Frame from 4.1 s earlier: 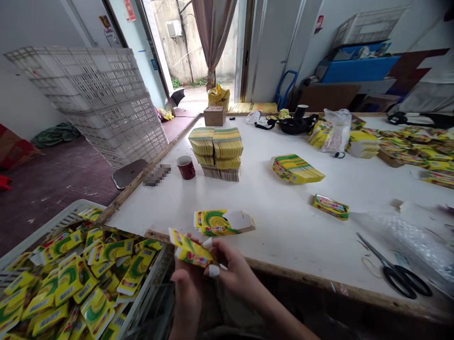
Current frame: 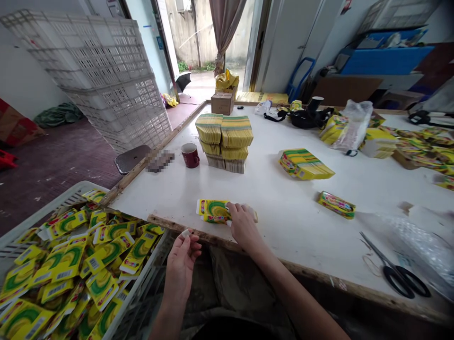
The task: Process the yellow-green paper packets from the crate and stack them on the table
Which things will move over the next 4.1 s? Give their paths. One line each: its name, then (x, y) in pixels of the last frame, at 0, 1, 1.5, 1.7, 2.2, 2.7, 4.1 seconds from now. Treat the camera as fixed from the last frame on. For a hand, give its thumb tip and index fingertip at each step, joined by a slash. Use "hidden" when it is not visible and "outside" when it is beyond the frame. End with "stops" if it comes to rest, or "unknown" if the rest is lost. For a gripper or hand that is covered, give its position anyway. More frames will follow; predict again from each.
yellow-green paper packet: (222, 211) hidden hidden (197, 242) (198, 242) (204, 250) (206, 256)

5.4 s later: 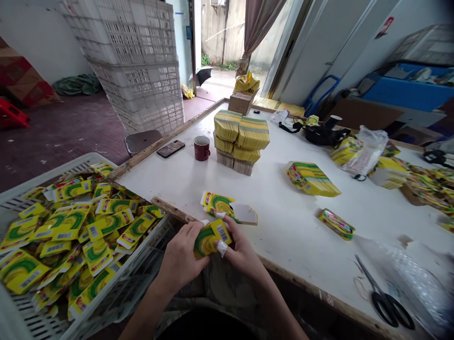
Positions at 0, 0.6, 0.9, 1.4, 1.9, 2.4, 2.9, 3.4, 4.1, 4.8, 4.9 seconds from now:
yellow-green paper packet: (212, 238) (220, 243) (215, 240) hidden hidden hidden hidden hidden hidden hidden hidden
yellow-green paper packet: (226, 207) (226, 207) (226, 207) (225, 205) (188, 230) (198, 230) (209, 236) (221, 236) (225, 244) (213, 237) (214, 238)
left hand: (205, 249)/(206, 225) (209, 253)/(213, 230) (210, 251)/(209, 227) (162, 217)/(169, 214) (176, 228)/(191, 218) (195, 226)/(196, 222) (215, 256)/(209, 224) (220, 254)/(206, 220) (216, 259)/(216, 236) (209, 251)/(205, 227) (210, 252)/(206, 228)
right hand: (217, 241)/(217, 215) (220, 233)/(222, 220) (218, 229)/(220, 217) (238, 217)/(231, 203) (204, 251)/(210, 223) (209, 242)/(209, 242) (219, 246)/(207, 240) (230, 224)/(227, 223) (217, 241)/(215, 231) (222, 246)/(214, 235) (224, 247)/(216, 242)

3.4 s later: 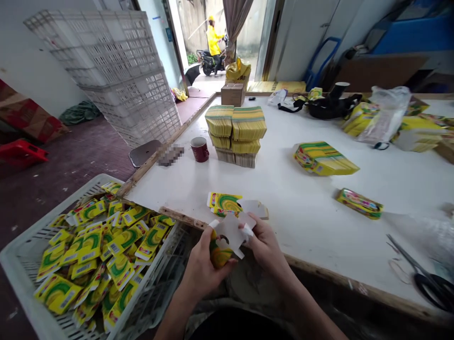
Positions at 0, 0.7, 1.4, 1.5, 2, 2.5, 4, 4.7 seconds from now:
yellow-green paper packet: (226, 242) (231, 247) (220, 241) (222, 242) (131, 231) (95, 303) stops
yellow-green paper packet: (234, 204) (234, 204) (234, 204) (234, 204) (231, 205) (229, 204) (224, 241) (235, 246)
left hand: (232, 257)/(213, 224) (229, 262)/(225, 238) (221, 255)/(214, 230) (222, 256)/(214, 231) (150, 238)/(160, 223) (186, 229)/(192, 217) (231, 255)/(209, 223) (234, 261)/(227, 239)
right hand: (236, 225)/(234, 224) (224, 246)/(222, 234) (233, 248)/(224, 238) (235, 249)/(226, 244) (239, 219)/(238, 200) (241, 217)/(240, 200) (239, 242)/(241, 229) (229, 239)/(226, 236)

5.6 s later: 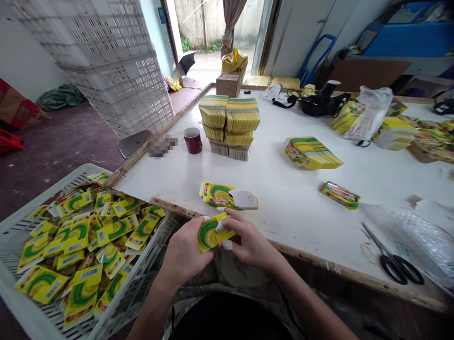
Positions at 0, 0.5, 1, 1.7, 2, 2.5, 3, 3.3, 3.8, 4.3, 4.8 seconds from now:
yellow-green paper packet: (226, 195) (224, 195) (223, 194) (182, 224) (201, 219) (207, 222) (214, 232) (210, 223) (218, 230) (212, 226) (212, 230)
left hand: (213, 245)/(206, 221) (110, 225)/(137, 214) (176, 216)/(181, 209) (162, 223)/(186, 214) (185, 218)/(188, 211) (222, 234)/(204, 210) (226, 245)/(204, 213) (220, 235)/(201, 212) (217, 242)/(211, 223) (211, 238)/(204, 216) (210, 242)/(205, 220)
right hand: (223, 245)/(216, 230) (237, 203)/(232, 192) (240, 205)/(229, 193) (195, 255)/(200, 222) (224, 222)/(216, 220) (225, 237)/(214, 228) (220, 218)/(212, 224) (225, 230)/(214, 221) (220, 233)/(209, 221) (224, 232)/(214, 213) (224, 239)/(215, 230)

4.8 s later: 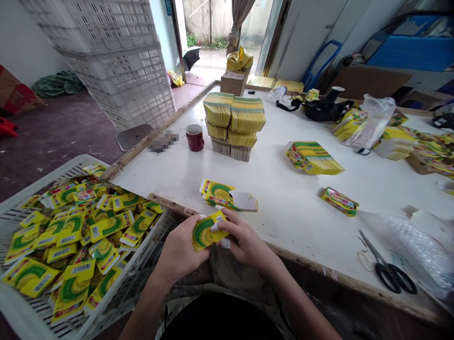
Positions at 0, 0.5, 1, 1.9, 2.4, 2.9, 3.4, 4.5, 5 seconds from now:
yellow-green paper packet: (211, 230) (123, 205) (91, 206) stops
yellow-green paper packet: (226, 195) (223, 194) (222, 194) (196, 222) (208, 242) (211, 221) (209, 220) (214, 231) (132, 214)
left hand: (209, 242)/(204, 219) (127, 218)/(141, 206) (167, 213)/(176, 210) (180, 226)/(194, 216) (218, 260)/(209, 216) (216, 235)/(199, 210) (218, 238)/(194, 206) (215, 243)/(209, 219) (140, 223)/(149, 207)
right hand: (223, 240)/(214, 230) (232, 209)/(232, 192) (237, 206)/(230, 192) (206, 239)/(206, 225) (221, 242)/(215, 241) (228, 229)/(230, 214) (230, 229)/(215, 227) (225, 238)/(213, 232) (231, 210)/(230, 193)

